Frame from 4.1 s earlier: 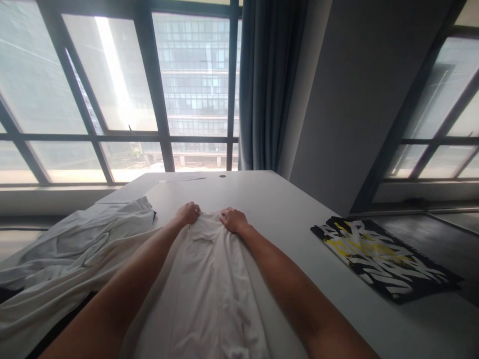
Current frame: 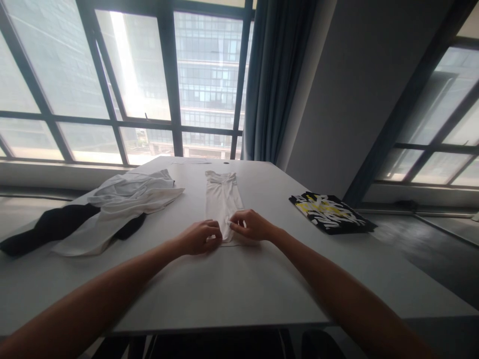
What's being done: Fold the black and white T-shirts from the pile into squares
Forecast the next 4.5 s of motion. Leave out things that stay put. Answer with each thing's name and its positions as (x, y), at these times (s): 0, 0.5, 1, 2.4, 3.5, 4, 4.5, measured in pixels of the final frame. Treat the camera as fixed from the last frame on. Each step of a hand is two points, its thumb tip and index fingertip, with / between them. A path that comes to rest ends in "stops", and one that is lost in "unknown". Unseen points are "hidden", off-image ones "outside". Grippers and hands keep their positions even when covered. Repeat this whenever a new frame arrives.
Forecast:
white T-shirt: (222, 201) (222, 202) (225, 205) (222, 219) (222, 216) (222, 216) (223, 210)
left hand: (221, 240)/(222, 245) (224, 242)/(230, 243) (222, 249)/(232, 239) (207, 205)/(202, 201) (209, 218)/(209, 212) (208, 208)/(210, 196) (223, 225)/(223, 214)
right hand: (231, 225)/(230, 227) (232, 222)/(232, 225) (247, 233)/(243, 233) (240, 205)/(241, 202) (235, 220)/(235, 212) (237, 213)/(235, 199) (225, 221)/(226, 210)

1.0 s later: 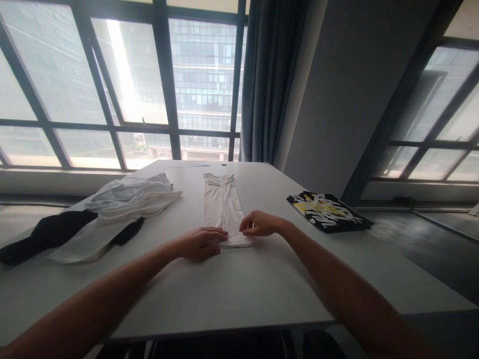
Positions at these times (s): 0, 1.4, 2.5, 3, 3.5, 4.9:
white T-shirt: (222, 206) (220, 221) (220, 218) (220, 218) (221, 212) (223, 228)
left hand: (220, 251)/(230, 240) (204, 207)/(200, 203) (207, 221)/(207, 214) (205, 210)/(208, 198) (221, 227)/(221, 216) (210, 218)/(208, 209)
right hand: (244, 234)/(241, 235) (237, 206)/(239, 204) (233, 221)/(233, 214) (234, 215)/(233, 201) (222, 223)/(224, 212) (236, 216)/(238, 212)

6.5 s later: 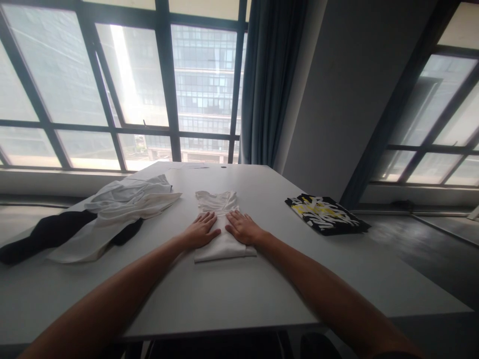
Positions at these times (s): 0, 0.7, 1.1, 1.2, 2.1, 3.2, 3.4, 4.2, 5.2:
left hand: (220, 230)/(218, 217) (196, 258)/(212, 240) (207, 224)/(208, 226) (206, 215)/(205, 216) (205, 220)/(196, 226) (205, 240)/(190, 241) (201, 245)/(185, 245) (201, 213)/(192, 219) (207, 213)/(200, 215)
right hand: (225, 226)/(224, 215) (252, 243)/(235, 232) (243, 223)/(242, 225) (240, 216)/(241, 218) (238, 212)/(241, 208) (245, 235)/(255, 231) (248, 237)/(258, 232) (231, 217)/(236, 217) (236, 218)/(236, 216)

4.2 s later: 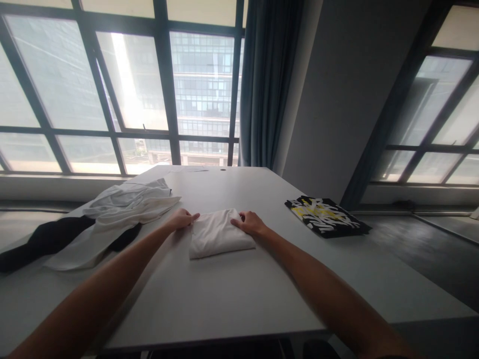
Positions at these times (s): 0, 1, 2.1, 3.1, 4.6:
left hand: (199, 217)/(191, 224) (205, 217)/(199, 219) (206, 204)/(197, 203) (202, 212)/(202, 210) (218, 236)/(213, 221)
right hand: (230, 221)/(235, 221) (235, 222)/(234, 220) (236, 212)/(233, 205) (234, 215)/(234, 212) (227, 224)/(228, 210)

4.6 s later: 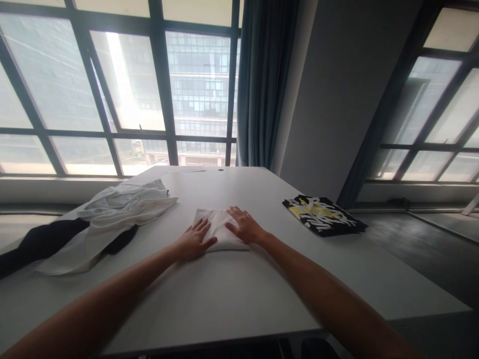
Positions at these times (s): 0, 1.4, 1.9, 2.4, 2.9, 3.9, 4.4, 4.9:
white T-shirt: (220, 230) (260, 192) (279, 188) (284, 191) stops
white T-shirt: (115, 214) (115, 214) (115, 214) (115, 214) (115, 215) (138, 216) (149, 212) (167, 223)
left hand: (215, 237)/(211, 222) (205, 233)/(210, 227) (204, 233)/(209, 226) (188, 203)/(188, 204) (172, 196)/(171, 203) (212, 198)/(211, 198) unknown
right hand: (224, 225)/(226, 211) (250, 197)/(251, 193) (273, 193)/(275, 191) (242, 206)/(243, 206) (243, 205)/(243, 206) (216, 210)/(213, 212) (226, 218)/(224, 219) (214, 209)/(211, 205)

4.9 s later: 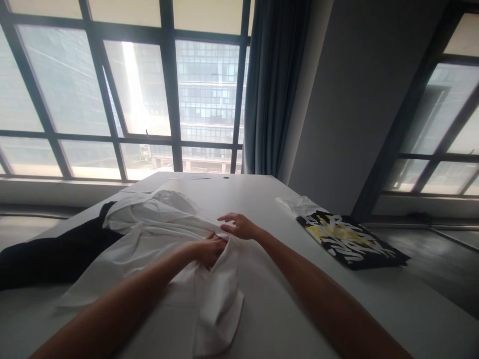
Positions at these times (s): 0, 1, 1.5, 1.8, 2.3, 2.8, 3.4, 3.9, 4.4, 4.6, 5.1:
white T-shirt: (165, 244) (233, 237) (228, 235) (224, 238) (222, 236) (224, 227) (220, 228) (219, 228) (219, 238) (216, 245) (218, 245)
plain black T-shirt: (60, 251) (88, 242) (88, 233) (88, 229) stops
left hand: (222, 264)/(229, 258) (172, 218)/(168, 208) unknown
right hand: (221, 229)/(217, 223) (275, 221)/(277, 216) (258, 225)/(259, 216) (253, 224)/(263, 216) (271, 223)/(283, 226) (273, 228)/(273, 221) (270, 232)/(276, 231) (264, 233)/(261, 225) (258, 242)/(270, 237) (266, 227)/(268, 223) (264, 207)/(266, 211)

